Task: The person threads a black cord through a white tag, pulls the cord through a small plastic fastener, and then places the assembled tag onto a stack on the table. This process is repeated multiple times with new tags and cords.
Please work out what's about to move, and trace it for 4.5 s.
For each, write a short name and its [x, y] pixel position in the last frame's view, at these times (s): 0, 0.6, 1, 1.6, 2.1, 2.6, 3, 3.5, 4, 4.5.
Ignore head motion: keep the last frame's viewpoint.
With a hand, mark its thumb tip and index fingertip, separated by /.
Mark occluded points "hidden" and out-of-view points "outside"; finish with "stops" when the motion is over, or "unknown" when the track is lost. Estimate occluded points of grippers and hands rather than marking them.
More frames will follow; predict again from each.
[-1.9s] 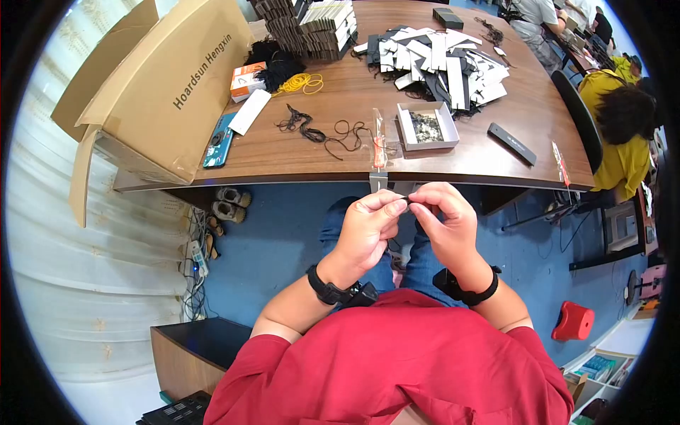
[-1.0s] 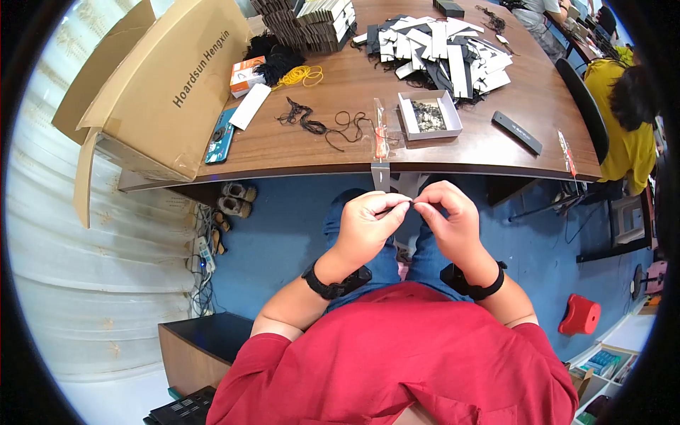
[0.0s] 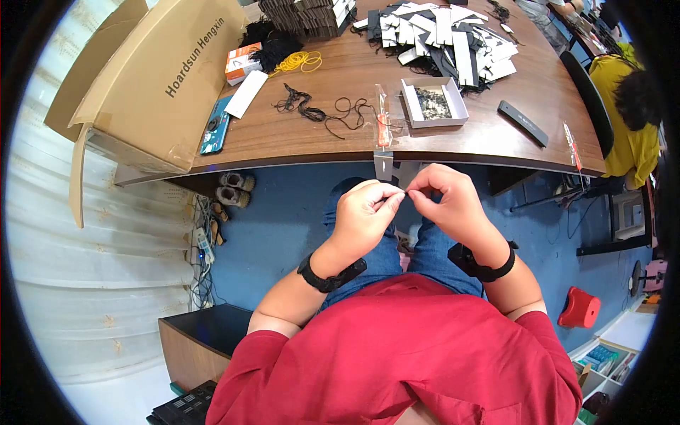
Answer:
grey and white paper tag: [384, 168] [384, 168] [384, 168] [384, 168] [384, 168] [384, 168] [384, 168] [373, 169] [384, 171] [384, 188]
black cord with fastener: [406, 191] [403, 188] [407, 181] [384, 182] [385, 191] [382, 177] [390, 182] [384, 180] [384, 180] [381, 190]
left hand: [398, 196]/[397, 193] [396, 191]/[395, 190] [381, 188]/[382, 189] [383, 184]/[390, 189] [383, 194]/[389, 194] [377, 176]/[382, 177] [389, 190]/[393, 187] [383, 188]/[387, 185] [383, 187]/[388, 183] [381, 194]/[386, 191]
right hand: [415, 193]/[412, 187] [409, 194]/[411, 188] [434, 182]/[436, 179] [394, 190]/[396, 184] [391, 194]/[395, 189] [388, 172]/[388, 175] [393, 195]/[397, 192] [390, 171]/[388, 162] [387, 169]/[389, 162] [383, 181]/[387, 178]

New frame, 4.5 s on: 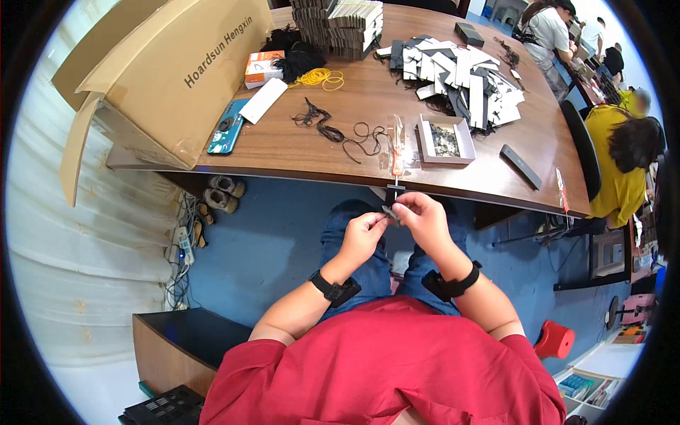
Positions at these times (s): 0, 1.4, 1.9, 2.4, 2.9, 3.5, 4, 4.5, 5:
grey and white paper tag: [392, 215] hidden [441, 223] [411, 207] [416, 202] [414, 196] [410, 213] [407, 212] hidden
black cord with fastener: [388, 216] [424, 210] [456, 202] [464, 187] [464, 189] [442, 199] [439, 207] hidden hidden
left hand: [388, 220]/[392, 218] [393, 188]/[423, 187] [436, 238]/[438, 187] [420, 222]/[414, 198] [410, 220]/[417, 184] [409, 212]/[414, 182] [405, 227]/[414, 198] [390, 230]/[383, 186] [283, 138]/[278, 134]
right hand: [394, 208]/[397, 206] [431, 216]/[428, 203] [461, 200]/[454, 202] [493, 176]/[494, 179] [500, 171]/[493, 173] [453, 194]/[450, 191] [460, 204]/[457, 208] [441, 205]/[441, 210] [477, 169]/[489, 147]

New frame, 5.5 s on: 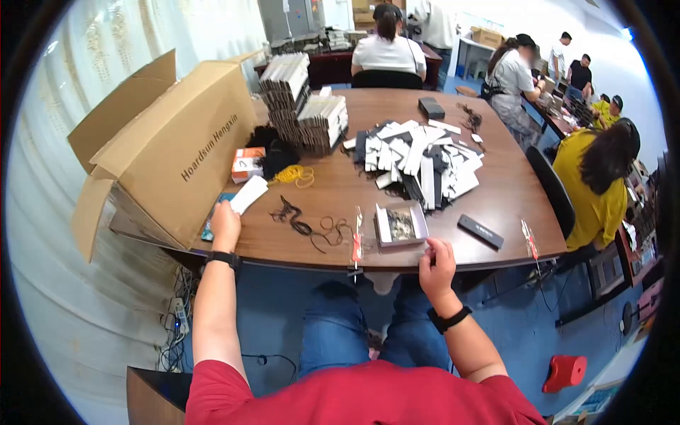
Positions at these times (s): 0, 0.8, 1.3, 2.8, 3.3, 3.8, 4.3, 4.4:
grey and white paper tag: hidden [357, 297] [358, 288] [356, 277] stops
black cord with fastener: [333, 232] [333, 232] [333, 232] hidden hidden [361, 295] [368, 283] [370, 278]
left hand: [236, 213]/[229, 209] [344, 296]/[349, 290] [346, 276]/[345, 271] [222, 87]/[229, 82] [336, 310]/[340, 304] [359, 299]/[357, 282] [363, 286]/[363, 285] [366, 282]/[367, 281]
right hand: [430, 253]/[430, 240] [360, 305]/[365, 292] [359, 290]/[361, 294] [384, 330]/[382, 318] [380, 309]/[378, 296] [365, 299]/[361, 294] [401, 237]/[402, 233] [405, 228]/[406, 226]

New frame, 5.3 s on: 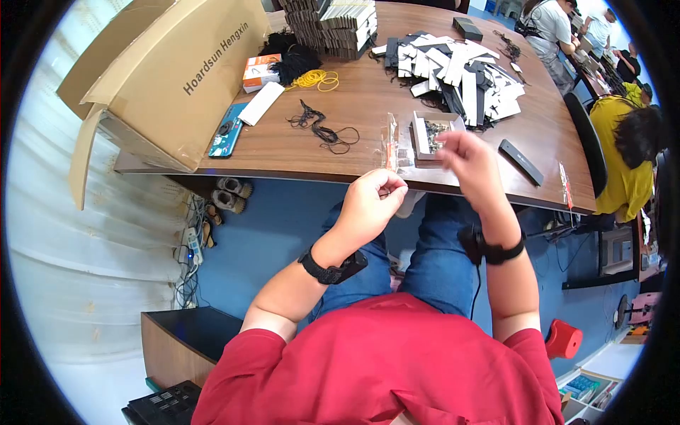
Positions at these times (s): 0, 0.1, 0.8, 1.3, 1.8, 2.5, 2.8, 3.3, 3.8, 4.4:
black cord with fastener: [405, 189] [409, 190] [418, 201] [410, 202] [376, 197] [391, 203] [408, 209] [414, 200] stops
small metal safety pin: hidden [429, 183] [426, 201] [413, 203] [343, 158] [322, 160] hidden hidden hidden hidden
left hand: [404, 191]/[402, 188] [405, 194]/[404, 189] [421, 208]/[422, 201] [411, 207]/[411, 204] [335, 157]/[337, 156] [325, 160]/[324, 159] [404, 193]/[404, 193] [411, 202]/[410, 198] stops
right hand: [440, 152]/[438, 145] [435, 180]/[433, 173] [432, 205]/[428, 197] [422, 208]/[418, 199] [414, 228]/[408, 231] [455, 233]/[454, 232] [421, 219]/[414, 211] [427, 206]/[427, 199] [434, 198]/[429, 196] [432, 211]/[427, 192]

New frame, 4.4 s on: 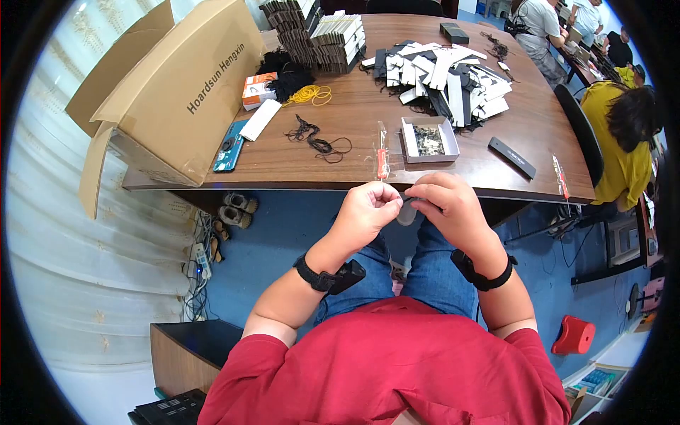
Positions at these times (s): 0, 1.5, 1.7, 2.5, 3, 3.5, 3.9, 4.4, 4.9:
black cord with fastener: [406, 200] [411, 207] [409, 211] [406, 213] [401, 213] [409, 205] [411, 202] [414, 204] [423, 205]
left hand: [401, 204]/[401, 200] [397, 192]/[391, 203] [405, 199]/[410, 202] [404, 216]/[406, 212] [404, 216]/[405, 213] [404, 209]/[404, 208] [403, 202]/[406, 202] [410, 207]/[413, 207] [417, 212]/[420, 204]
right hand: [418, 208]/[411, 190] [421, 215]/[424, 212] [416, 222]/[417, 216] [415, 220]/[417, 219] [412, 211]/[417, 224] [411, 215]/[415, 209] [421, 208]/[419, 201] [421, 210]/[422, 203] [429, 210]/[433, 207]

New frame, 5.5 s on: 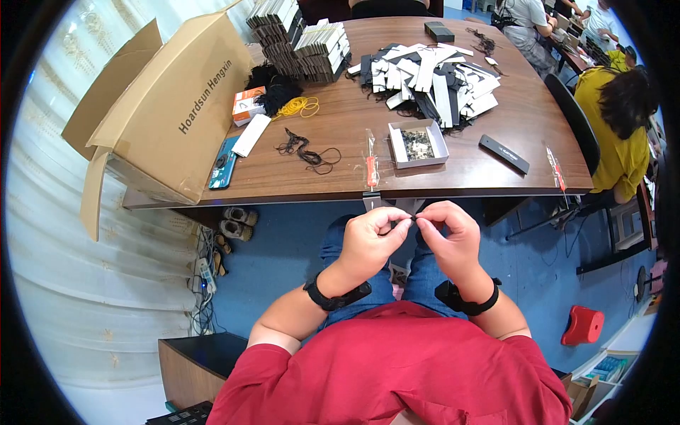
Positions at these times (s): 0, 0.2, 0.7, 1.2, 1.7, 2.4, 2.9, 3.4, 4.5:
black cord with fastener: [413, 218] [414, 217] [416, 217] [413, 216] [416, 212] [413, 224] [402, 221] [381, 223] [369, 229]
left hand: [405, 226]/[407, 220] [407, 223]/[411, 213] [408, 222]/[414, 218] [407, 222]/[408, 219] [406, 221]/[407, 221] [408, 227]/[408, 228] [397, 223]/[399, 224] [355, 226]/[363, 208] [361, 216]/[366, 225]
right hand: [422, 222]/[423, 218] [422, 221]/[423, 217] [426, 218]/[423, 217] [421, 216]/[422, 209] [432, 203]/[425, 191] [425, 226]/[424, 221] [411, 225]/[409, 215] [412, 222]/[413, 219] [363, 236]/[363, 221]

